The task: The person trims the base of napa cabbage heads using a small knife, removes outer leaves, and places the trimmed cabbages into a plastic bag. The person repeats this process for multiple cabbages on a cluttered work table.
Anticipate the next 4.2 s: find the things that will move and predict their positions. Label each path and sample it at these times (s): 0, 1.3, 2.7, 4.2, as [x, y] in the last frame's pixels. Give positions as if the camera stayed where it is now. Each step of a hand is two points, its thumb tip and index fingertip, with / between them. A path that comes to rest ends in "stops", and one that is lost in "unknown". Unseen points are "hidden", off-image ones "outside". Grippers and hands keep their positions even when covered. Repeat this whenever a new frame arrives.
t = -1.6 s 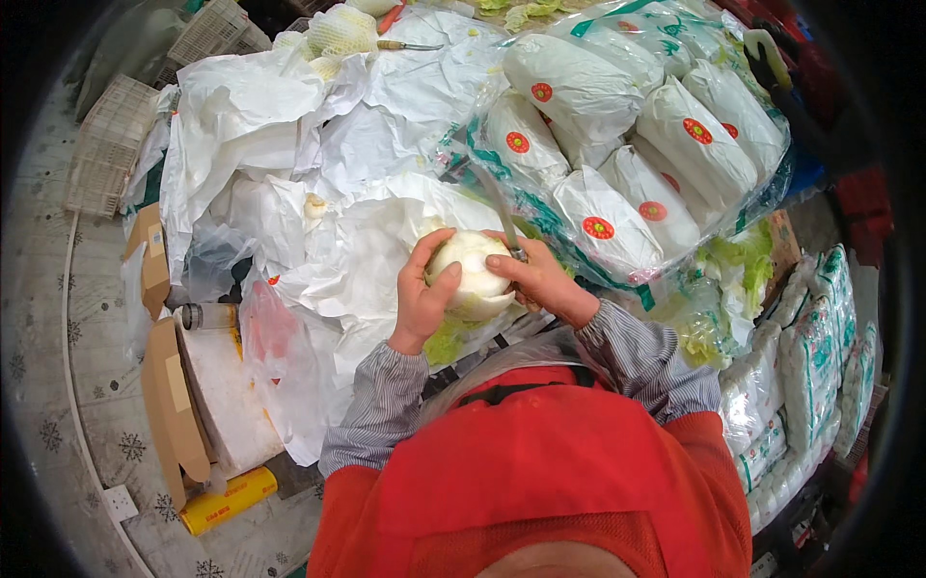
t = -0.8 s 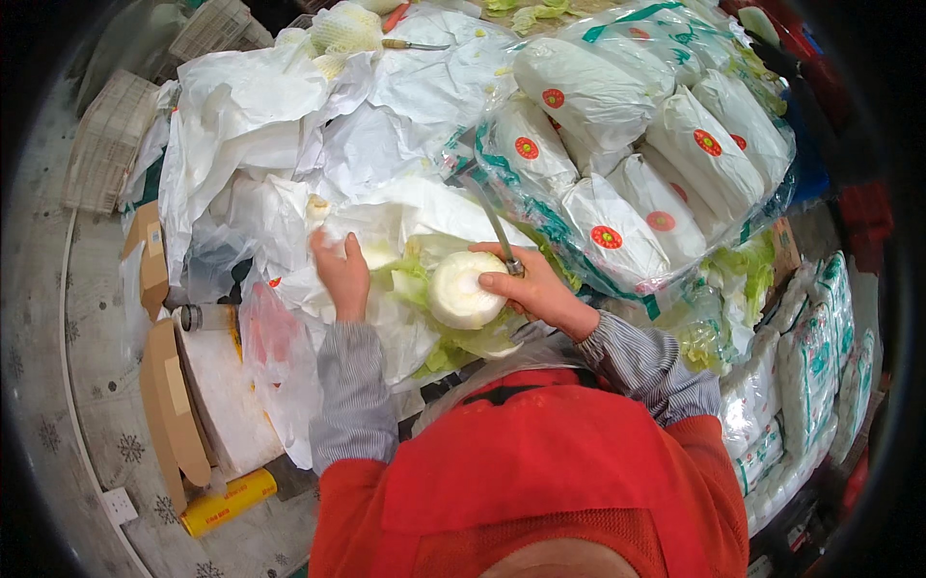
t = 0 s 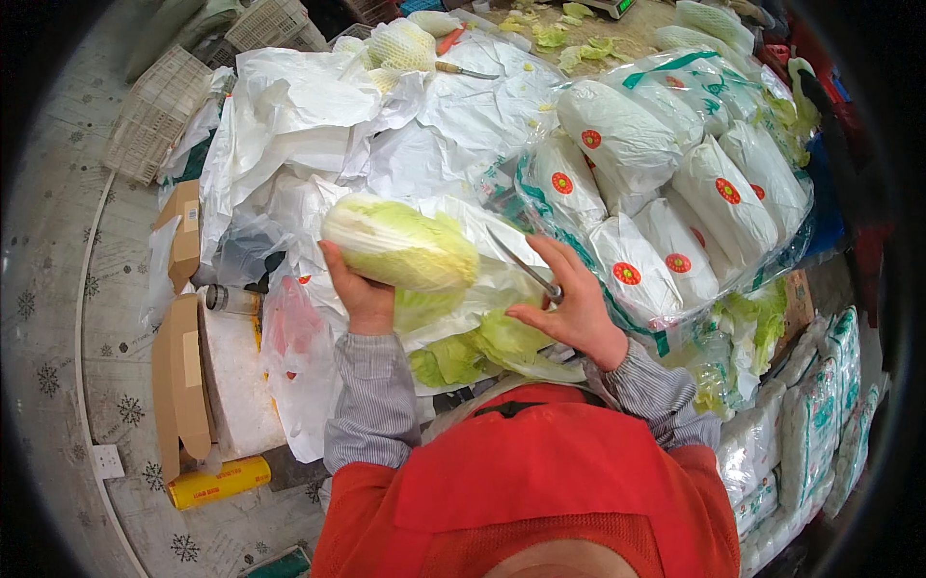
small curved knife: [524, 266] [522, 241] [565, 222] [527, 203]
pale slim napa cabbage: [401, 244] [436, 250] [390, 248] [482, 275]
yellow-green cabbage leaf: hidden hidden [555, 278] [517, 335]
left hand: [316, 242]/[348, 211] [396, 283]/[418, 200] [348, 267]/[354, 224] [502, 319]/[456, 232]
right hand: [514, 311]/[530, 243] [496, 311]/[492, 257] [573, 259]/[569, 223] [523, 268]/[506, 235]

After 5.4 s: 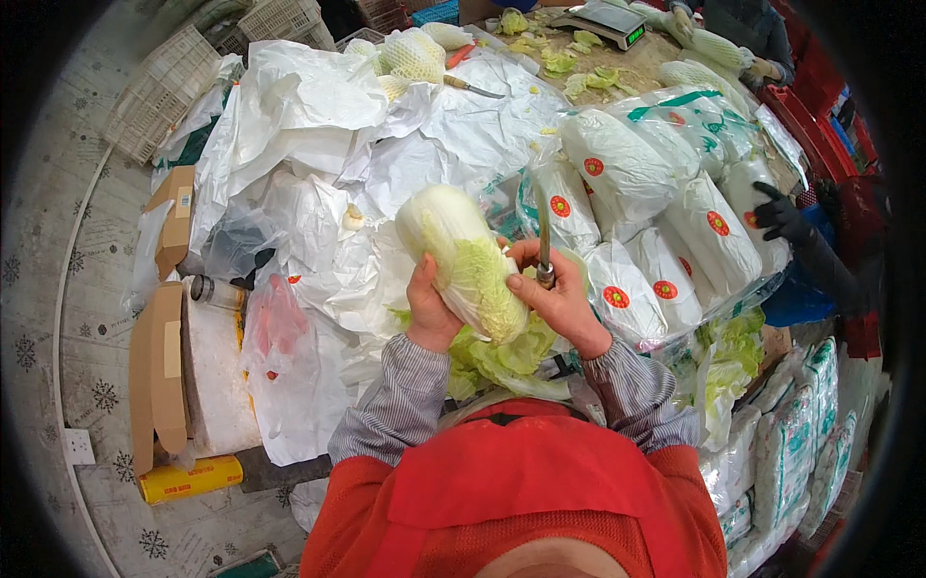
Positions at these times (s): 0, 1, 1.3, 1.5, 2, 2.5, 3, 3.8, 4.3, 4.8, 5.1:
small curved knife: [544, 231] [506, 244] [538, 257] [548, 262] [593, 260] [688, 312] [664, 317] [633, 293] [545, 297] [574, 391] [567, 356]
pale slim napa cabbage: [462, 262] [459, 240] [447, 257] [447, 265] [481, 191] [601, 71] [618, 75] [654, 87] hidden hidden hidden
large leafy napa cabbage: [618, 162] [618, 162] [618, 162] [618, 162] [618, 162] [618, 162] [613, 198] [506, 236] [485, 324] [438, 300] [481, 303]
white paper wrapper with red sticker: [618, 162] [618, 162] [618, 162] [618, 162] [618, 162] [618, 162] [613, 198] [506, 236] [486, 324] [439, 300] [482, 304]
long pale cabbage leaf: hidden hidden hidden [520, 384] [520, 384] [520, 384] [520, 384] [520, 384] [518, 391] [515, 398] [683, 401]
left hand: [418, 256]/[468, 222] [481, 271]/[437, 229] [488, 292]/[400, 235] [472, 287]/[402, 240] [417, 175]/[452, 163] [572, 40]/[577, 59] [611, 174]/[617, 126] [441, 247]/[474, 229] [456, 326]/[463, 304] [409, 323]/[432, 308] [457, 312]/[451, 285]
right hand: [504, 289]/[505, 261] [503, 288]/[518, 254] [530, 287]/[531, 270] [535, 286]/[545, 257] [579, 297]/[578, 286] [669, 331]/[667, 327] [657, 314]/[655, 311] [594, 325]/[594, 295] [523, 337]/[526, 308] [562, 401]/[567, 391] [733, 382]/[738, 371]

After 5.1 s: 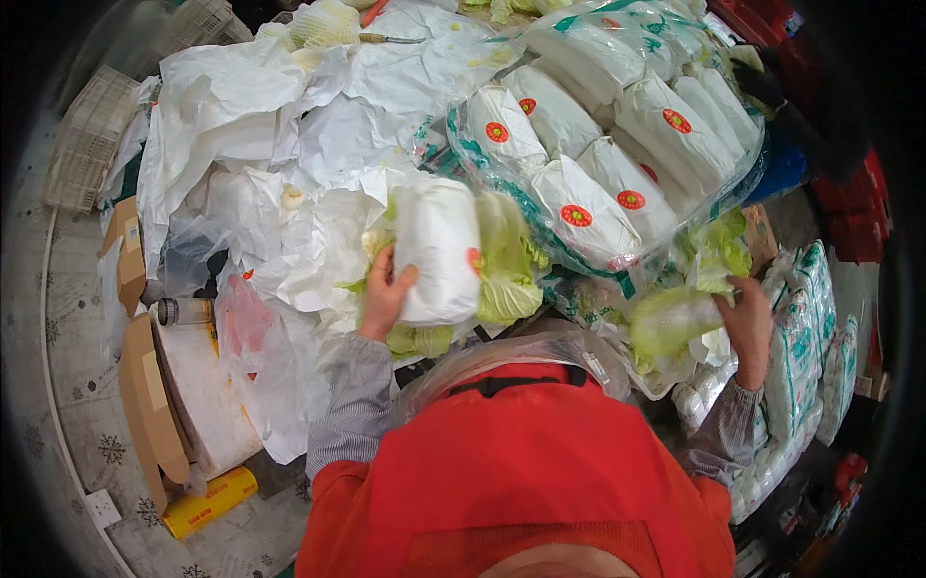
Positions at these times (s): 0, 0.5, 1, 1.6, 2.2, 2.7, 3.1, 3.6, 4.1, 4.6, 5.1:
small curved knife: [538, 288] [500, 213] [512, 217] [490, 252] [381, 198] [476, 193] [483, 203] [423, 256] [443, 222] [466, 183] [442, 230]
large leafy napa cabbage: [435, 251] [445, 245] [453, 258] [436, 283] [375, 305] [353, 297] [414, 279] [402, 273] [418, 273] [364, 270] [424, 238]
white paper wrapper with red sticker: [435, 251] [445, 239] [395, 262] [338, 276] [345, 303] [402, 235] [270, 257] stops
left hand: [413, 265]/[402, 240] [475, 289]/[469, 231] [272, 239]/[273, 249] [433, 256]/[393, 223] [352, 319]/[357, 258] [306, 312]/[336, 246] [424, 293]/[405, 230] [400, 287]/[387, 228] [418, 297]/[400, 234] [342, 283]/[340, 231] [447, 269]/[377, 200]
right hand: [725, 291]/[729, 280] [492, 252]/[487, 244] [493, 243]/[494, 225] [456, 270]/[468, 229] [381, 268]/[384, 241] [475, 206]/[481, 200] [483, 220]/[482, 203] [463, 284]/[461, 266] [468, 264]/[471, 258] [454, 240]/[446, 222] [469, 255]/[465, 201]

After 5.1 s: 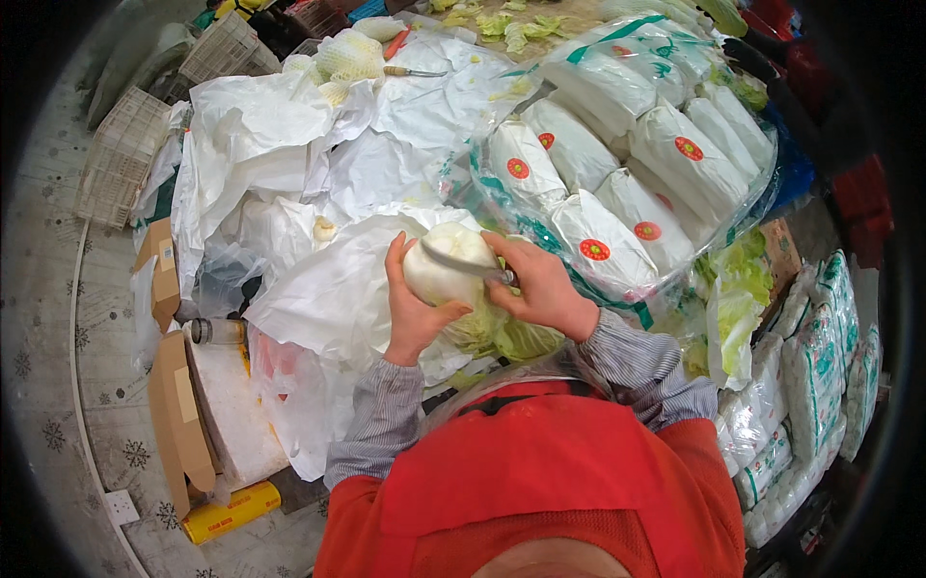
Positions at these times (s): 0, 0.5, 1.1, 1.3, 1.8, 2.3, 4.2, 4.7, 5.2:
small curved knife: [466, 266] [523, 207] [446, 248] [462, 261] [480, 224] [488, 218] [664, 204] [673, 195] [665, 319]
large leafy napa cabbage: [449, 275] [410, 307] [433, 306] [436, 318] [425, 272] [451, 283] [585, 18] hidden hidden
green outer cabbage leaf: hidden [509, 289] [511, 330] [511, 330] [511, 330] [511, 330] hidden hidden hidden
left hand: [471, 303]/[405, 238] [353, 315]/[358, 253] [379, 301]/[408, 263] [370, 311]/[413, 264] [314, 290]/[347, 233] [384, 308]/[406, 254] [555, 42]/[541, 32] [600, 256]/[616, 220] [584, 284]/[614, 233]
right hand: [492, 289]/[487, 238] [524, 224]/[523, 198] [467, 287]/[455, 249] [467, 285]/[452, 258] [454, 260]/[451, 213] [470, 273]/[463, 230] [660, 230]/[658, 215] [660, 230]/[659, 220] [656, 322]/[662, 311]

